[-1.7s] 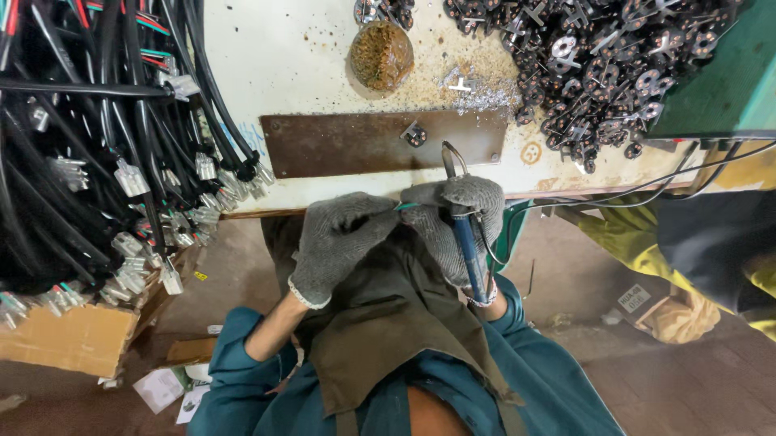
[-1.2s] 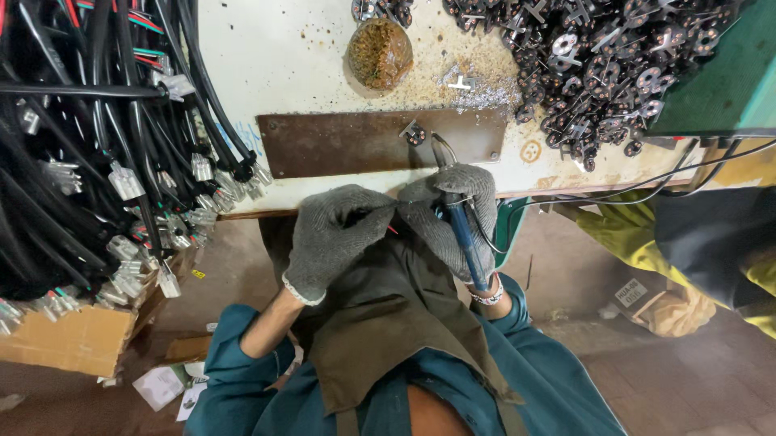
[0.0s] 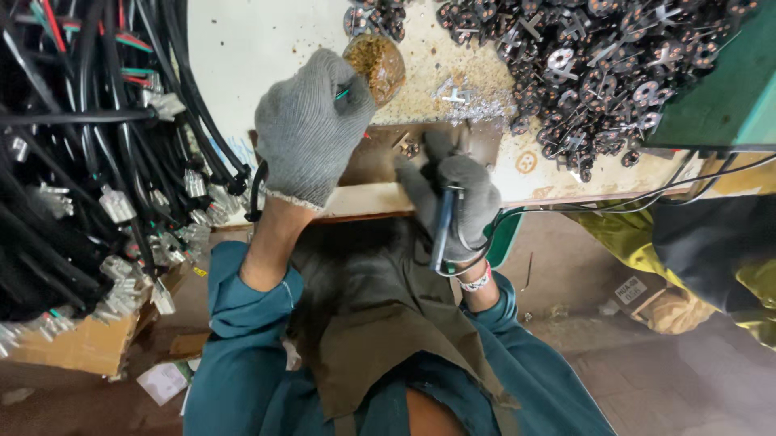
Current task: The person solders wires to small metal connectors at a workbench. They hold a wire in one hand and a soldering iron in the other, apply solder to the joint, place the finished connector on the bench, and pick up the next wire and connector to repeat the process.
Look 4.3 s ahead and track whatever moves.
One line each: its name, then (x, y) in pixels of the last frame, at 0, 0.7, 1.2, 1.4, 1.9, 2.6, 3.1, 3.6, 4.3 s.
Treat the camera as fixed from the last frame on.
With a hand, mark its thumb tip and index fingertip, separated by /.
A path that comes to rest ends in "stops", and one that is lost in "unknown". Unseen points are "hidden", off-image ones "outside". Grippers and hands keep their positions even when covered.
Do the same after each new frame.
blue-handled soldering iron: (447, 206) (444, 233) (436, 225) (425, 233) (431, 227) (437, 227) (422, 231) (433, 228) (499, 241)
black cable with red and green wires: (267, 163) (320, 205) (321, 204) (324, 209) (321, 206) (321, 207) (319, 206) (321, 204) (303, 211)
small round metal connector: (409, 148) (378, 162) (379, 161) (380, 162) (380, 162) (382, 161) (379, 159) (382, 160) (369, 167)
left hand: (361, 82)/(346, 84) (373, 180)/(365, 170) (378, 180)/(365, 169) (381, 179)/(370, 167) (379, 188)/(374, 165) (379, 185)/(371, 166) (379, 181)/(372, 169) (379, 184)/(371, 165) (368, 175)/(358, 182)
right hand: (407, 169)/(450, 167) (410, 206)/(437, 187) (406, 207)/(415, 196) (399, 220)/(403, 205) (404, 214)/(409, 200) (407, 212)/(411, 194) (405, 206)/(405, 202) (404, 205)/(407, 195) (467, 206)/(460, 201)

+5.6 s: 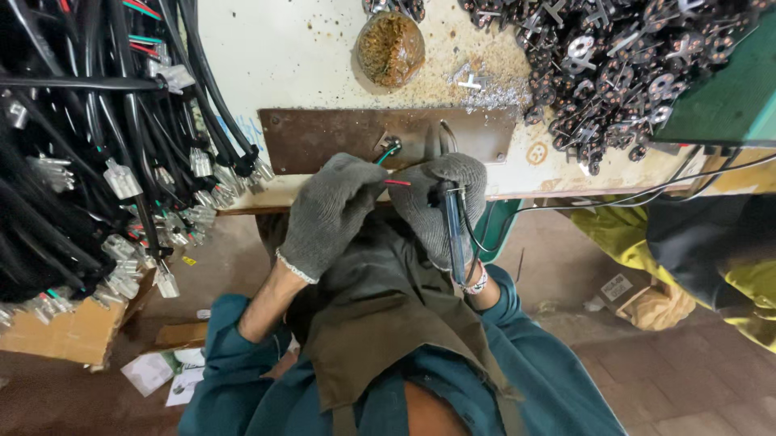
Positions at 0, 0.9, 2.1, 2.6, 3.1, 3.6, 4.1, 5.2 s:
blue-handled soldering iron: (451, 206) (456, 196) (471, 201) (443, 198) (441, 194) (444, 194) (448, 220) (445, 221)
black cable with red and green wires: (358, 188) (366, 191) (327, 158) (357, 186) (368, 192) (361, 181) (353, 180) (350, 181)
small round metal connector: (392, 145) (400, 153) (352, 99) (400, 158) (403, 158) (407, 158) (400, 153) (401, 154)
left hand: (376, 189)/(380, 170) (390, 186)/(387, 179) (359, 142)/(354, 142) (378, 175)/(378, 161) (399, 188)/(403, 177) (390, 167)/(389, 158) (393, 167)/(388, 157) (397, 160)/(388, 159)
right hand: (410, 192)/(431, 172) (416, 190)/(440, 165) (428, 166)/(444, 169) (400, 176)/(429, 166) (401, 181)/(430, 163) (396, 175)/(429, 157) (420, 203)/(433, 189) (421, 201)/(427, 194)

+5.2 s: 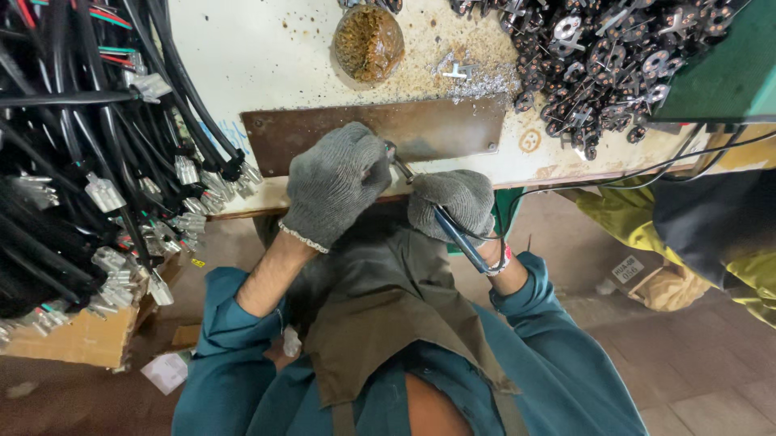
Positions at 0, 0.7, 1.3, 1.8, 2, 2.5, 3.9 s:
blue-handled soldering iron: (439, 214) (437, 216) (435, 218) (520, 184) (492, 242) (515, 179) (468, 182)
black cable with red and green wires: (339, 179) (341, 177) (339, 177) (342, 179) (319, 181) (323, 180) (346, 184)
small round metal connector: (389, 149) (388, 150) (389, 149) (389, 149) (356, 152) (361, 152) (391, 156)
left hand: (385, 155)/(376, 156) (384, 163)/(373, 161) (384, 162)/(376, 158) (382, 166)/(379, 159) (350, 159)/(348, 163) (354, 158)/(351, 160) (387, 164)/(375, 166)
right hand: (414, 195)/(419, 188) (409, 202)/(418, 192) (407, 203)/(413, 191) (486, 176)/(490, 166) (466, 189)/(474, 177) (481, 122)/(510, 117) (430, 153)/(434, 149)

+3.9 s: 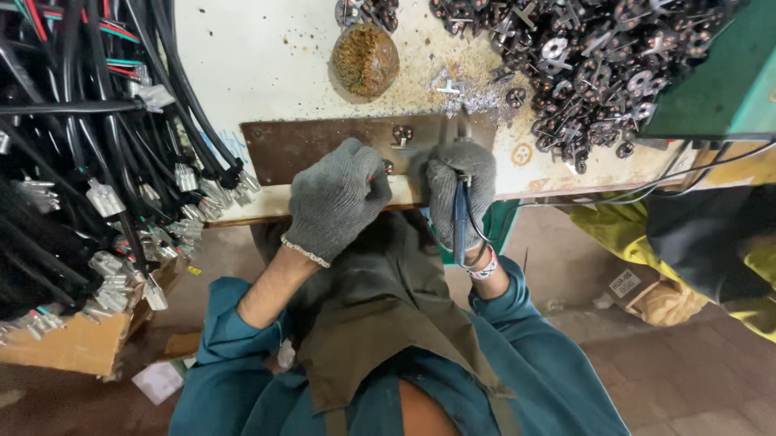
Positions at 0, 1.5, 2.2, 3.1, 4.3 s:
blue-handled soldering iron: (461, 194) (456, 185) (429, 228) (442, 229) (454, 203)
black cable with red and green wires: (67, 108) outside (348, 226) (355, 222) (360, 214)
left hand: (382, 175)/(370, 177) (75, 170)/(6, 138) (366, 235)/(367, 213) (364, 222)/(362, 209) (381, 210)/(378, 203)
right hand: (425, 164)/(428, 160) (424, 162)/(452, 159) (408, 191)/(405, 186) (382, 217)/(416, 197) (404, 198)/(432, 181)

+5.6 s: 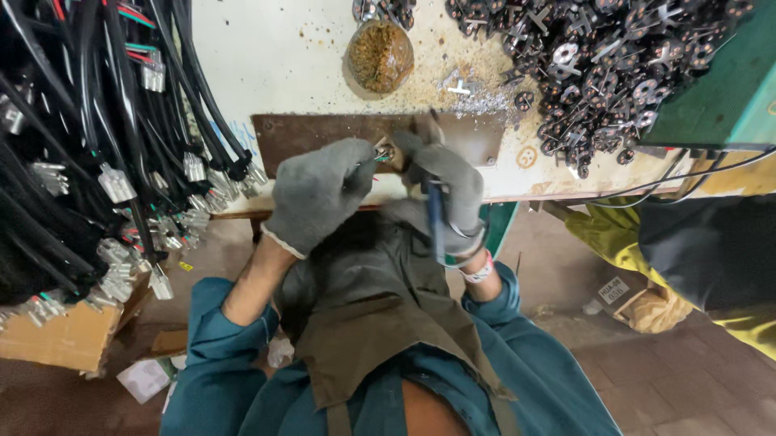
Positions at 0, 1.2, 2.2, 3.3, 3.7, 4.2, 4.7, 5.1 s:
blue-handled soldering iron: (434, 194) (438, 216) (434, 218) (427, 230) (423, 227) (437, 215) (450, 196) (450, 201)
black cable with red and green wires: (333, 188) (327, 195) (327, 194) (323, 192) (325, 194) (351, 192) (357, 189) (352, 183)
left hand: (369, 171)/(369, 153) (381, 168)/(379, 150) (381, 172)/(378, 152) (380, 163)/(375, 159) (379, 155)/(373, 156) (372, 188)/(379, 169) (375, 189)/(373, 179) (373, 180)/(369, 174)
right hand: (388, 200)/(422, 168) (413, 199)/(417, 188) (408, 195)/(412, 186) (392, 205)/(399, 196) (393, 190)/(405, 193) (394, 190)/(404, 189) (402, 186)/(440, 164) (400, 193)/(432, 168)

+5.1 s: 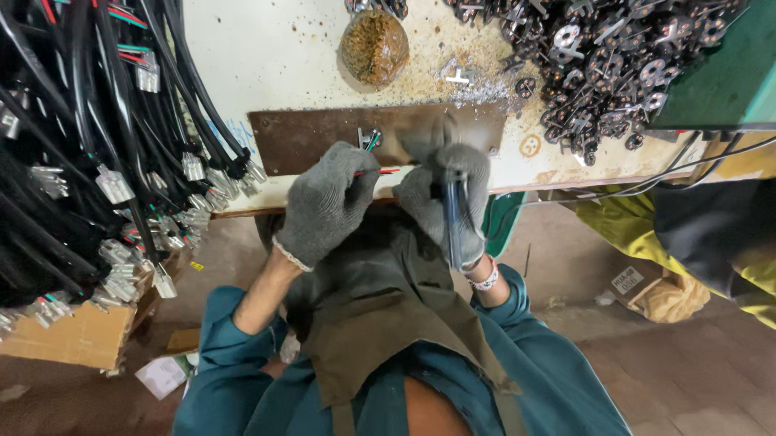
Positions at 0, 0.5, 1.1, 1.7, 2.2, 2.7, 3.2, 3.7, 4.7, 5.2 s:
blue-handled soldering iron: (452, 194) (455, 185) (484, 182) (441, 195) (437, 189) (433, 188) (444, 189) (436, 220) (443, 218) (433, 219)
black cable with red and green wires: (352, 178) (359, 180) (304, 95) (342, 186) (349, 183) (352, 178) (343, 180) stops
small round metal connector: (372, 137) (384, 143) (308, 30) (371, 148) (388, 152) stops
left hand: (373, 174)/(369, 169) (385, 176)/(380, 171) (335, 85)/(331, 90) (370, 181)/(367, 171) (377, 165)/(374, 153) (379, 163)/(378, 154) (379, 164)/(377, 159) (385, 162)/(373, 162) (386, 169)/(384, 157) (385, 162)/(381, 158)
right hand: (402, 186)/(433, 160) (409, 175)/(437, 153) (440, 153)/(480, 148) (401, 170)/(435, 163) (394, 166)/(419, 154) (388, 171)/(419, 155) (407, 192)/(428, 159) (413, 200)/(418, 191) stops

